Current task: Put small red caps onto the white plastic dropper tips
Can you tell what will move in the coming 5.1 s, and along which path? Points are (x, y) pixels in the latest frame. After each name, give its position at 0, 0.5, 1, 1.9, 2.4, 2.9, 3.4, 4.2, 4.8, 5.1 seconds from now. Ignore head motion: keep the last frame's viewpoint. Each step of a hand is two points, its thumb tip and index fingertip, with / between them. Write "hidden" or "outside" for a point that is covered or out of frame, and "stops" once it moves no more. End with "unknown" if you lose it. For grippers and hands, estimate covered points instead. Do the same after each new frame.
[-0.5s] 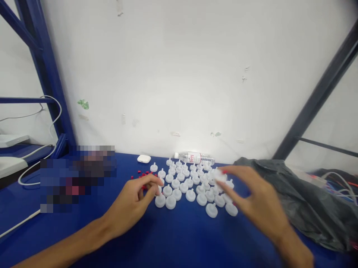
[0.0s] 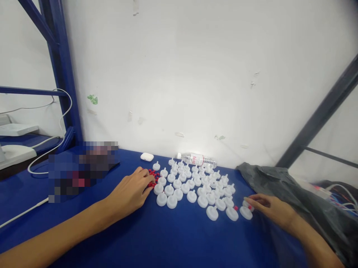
white plastic dropper tip: (229, 203) (229, 203) (229, 190) (183, 210) (166, 219) (164, 215) (221, 185) (251, 203) stops
white plastic dropper tip: (162, 199) (162, 199) (162, 199) hidden hidden hidden (161, 200) (166, 212) (171, 225) (171, 225)
small red cap: hidden hidden hidden hidden hidden hidden (227, 180) (241, 189) (255, 198) (255, 198)
left hand: (147, 185)/(152, 187) (151, 183)/(152, 188) (161, 186)/(167, 190) (179, 216)/(182, 218) (183, 233)/(182, 232) (182, 230)/(181, 230) (160, 205)/(168, 199) unknown
right hand: (248, 195)/(250, 200) (232, 198)/(229, 198) (235, 187)/(233, 192) (181, 209)/(175, 211) (177, 217)/(163, 221) (171, 218)/(161, 222) (226, 183)/(223, 183) (243, 187)/(240, 189) (209, 197)/(206, 202) (177, 221)/(174, 210)

